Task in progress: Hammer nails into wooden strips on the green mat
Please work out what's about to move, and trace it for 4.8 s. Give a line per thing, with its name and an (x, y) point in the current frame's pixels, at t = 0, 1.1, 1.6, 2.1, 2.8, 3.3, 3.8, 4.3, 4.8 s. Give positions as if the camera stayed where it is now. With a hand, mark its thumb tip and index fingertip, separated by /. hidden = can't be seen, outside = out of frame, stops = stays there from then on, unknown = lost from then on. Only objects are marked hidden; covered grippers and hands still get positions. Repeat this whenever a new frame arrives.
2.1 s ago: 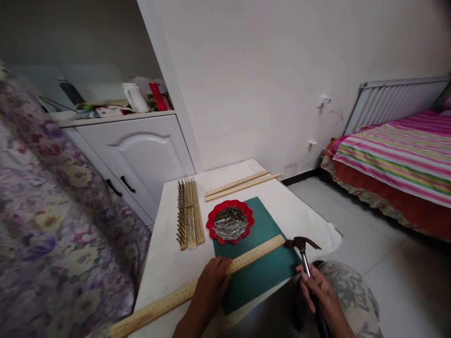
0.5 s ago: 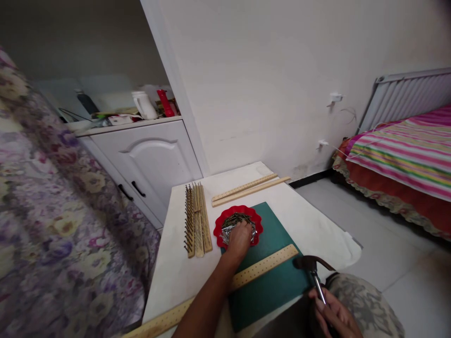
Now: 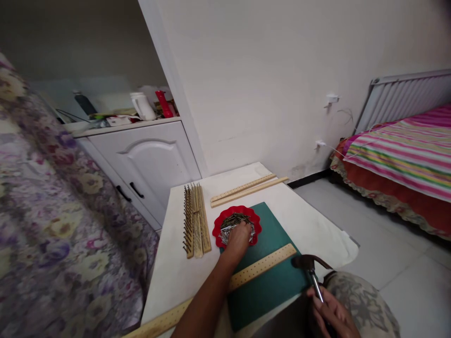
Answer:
claw hammer: (319, 291) (319, 293) (318, 291) (322, 291) (322, 289) (314, 257) (310, 255) (324, 265) (324, 270)
metal nail: hidden (256, 236) (267, 245) (289, 239) (287, 238) (286, 238) (287, 239) (288, 240) (290, 243)
left hand: (251, 234)/(253, 237) (259, 237)/(259, 232) (271, 242)/(271, 243) (288, 238)/(290, 240) (288, 239)/(292, 241) (288, 238)/(292, 240) (288, 240)/(291, 243) (288, 242)/(292, 240) (278, 264)/(282, 255)
right hand: (316, 296)/(310, 298) (315, 297)/(309, 296) (315, 296)/(308, 294) (319, 295)/(313, 295) (320, 295)/(312, 294) (310, 254)/(303, 256) (304, 252)/(300, 257) (321, 264)/(314, 266) (323, 273)/(314, 272)

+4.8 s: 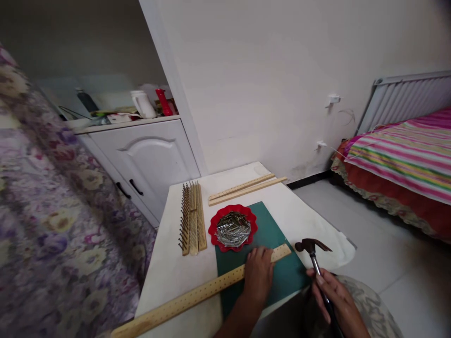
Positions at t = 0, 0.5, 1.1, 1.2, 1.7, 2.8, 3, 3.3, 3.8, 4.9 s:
metal nail: hidden hidden hidden hidden (256, 234) (282, 253) (281, 249) (281, 248) (286, 250) (287, 248)
left hand: (272, 264)/(276, 255) (259, 254)/(264, 251) (242, 231)/(243, 235) (242, 231)/(243, 234) (255, 239)/(260, 242) (290, 257)/(291, 260) (284, 247)/(288, 251) stops

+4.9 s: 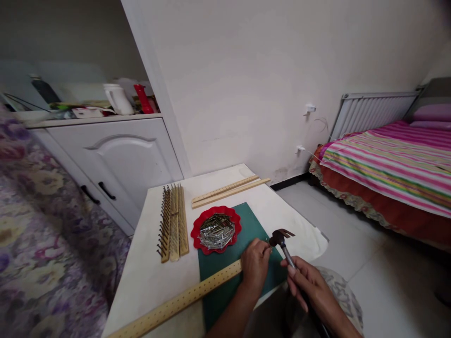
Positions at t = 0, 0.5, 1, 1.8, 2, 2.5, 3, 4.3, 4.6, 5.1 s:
claw hammer: (291, 263) (303, 268) (303, 270) (305, 270) (305, 270) (311, 273) (312, 273) (310, 272) (309, 272) (292, 266)
metal nail: hidden hidden hidden hidden (222, 233) (276, 266) (299, 279) (267, 244) stops
left hand: (267, 249)/(271, 252) (242, 278)/(247, 264) (236, 277)/(243, 266) (221, 238)/(221, 242) (223, 235)/(225, 239) (274, 267)/(278, 269) (293, 282)/(302, 289) (264, 244)/(266, 248) stops
right hand: (288, 265)/(283, 267) (302, 271)/(294, 269) (303, 276)/(295, 271) (305, 274)/(297, 272) (304, 274)/(295, 271) (300, 278)/(299, 270) (302, 277)/(303, 269) (301, 278)/(300, 272) (300, 278)/(299, 272) (291, 267)/(283, 267)

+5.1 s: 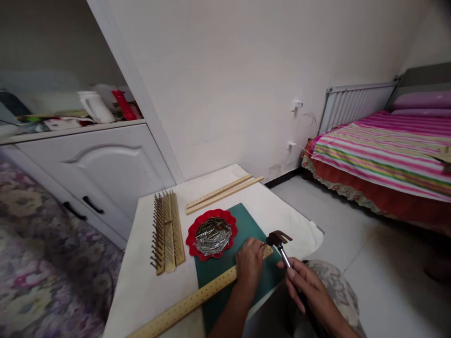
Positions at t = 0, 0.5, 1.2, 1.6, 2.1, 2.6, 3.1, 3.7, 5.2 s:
claw hammer: (288, 265) (279, 261) (291, 262) (287, 264) (283, 269) (301, 274) (300, 276) (305, 278) (310, 286)
long perforated wooden strip: (201, 295) (201, 295) (201, 295) (201, 295) (187, 304) (184, 309) (181, 312) stops
metal nail: (264, 245) (263, 246) (263, 246) (264, 246) (260, 248) (262, 257) (262, 257) hidden hidden
left hand: (261, 246)/(264, 249) (260, 247)/(263, 251) (261, 249)/(264, 249) (260, 248)/(265, 250) (260, 250)/(264, 253) (247, 275)/(250, 265) (245, 284)/(246, 269) (223, 246)/(224, 248) (261, 265)/(262, 266)
right hand: (287, 266)/(280, 267) (277, 262)/(271, 264) (289, 263)/(282, 263) (286, 265)/(279, 265) (280, 271)/(274, 272) (301, 279)/(292, 276) (301, 283)/(292, 280) (306, 286)/(296, 282) (313, 292)/(301, 287)

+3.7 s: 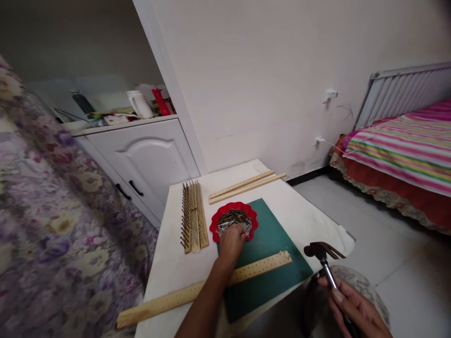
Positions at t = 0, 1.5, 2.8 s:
claw hammer: (331, 280) (338, 289) (313, 285)
left hand: (243, 235)/(244, 238) (282, 258)/(283, 260) (282, 258)/(287, 261)
right hand: (333, 288)/(320, 281) (341, 296)/(326, 288) (309, 289)/(301, 290)

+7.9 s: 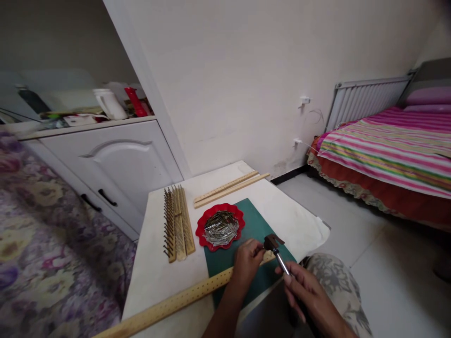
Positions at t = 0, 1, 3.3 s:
left hand: (263, 251)/(264, 254) (260, 252)/(263, 257) (224, 241)/(228, 244)

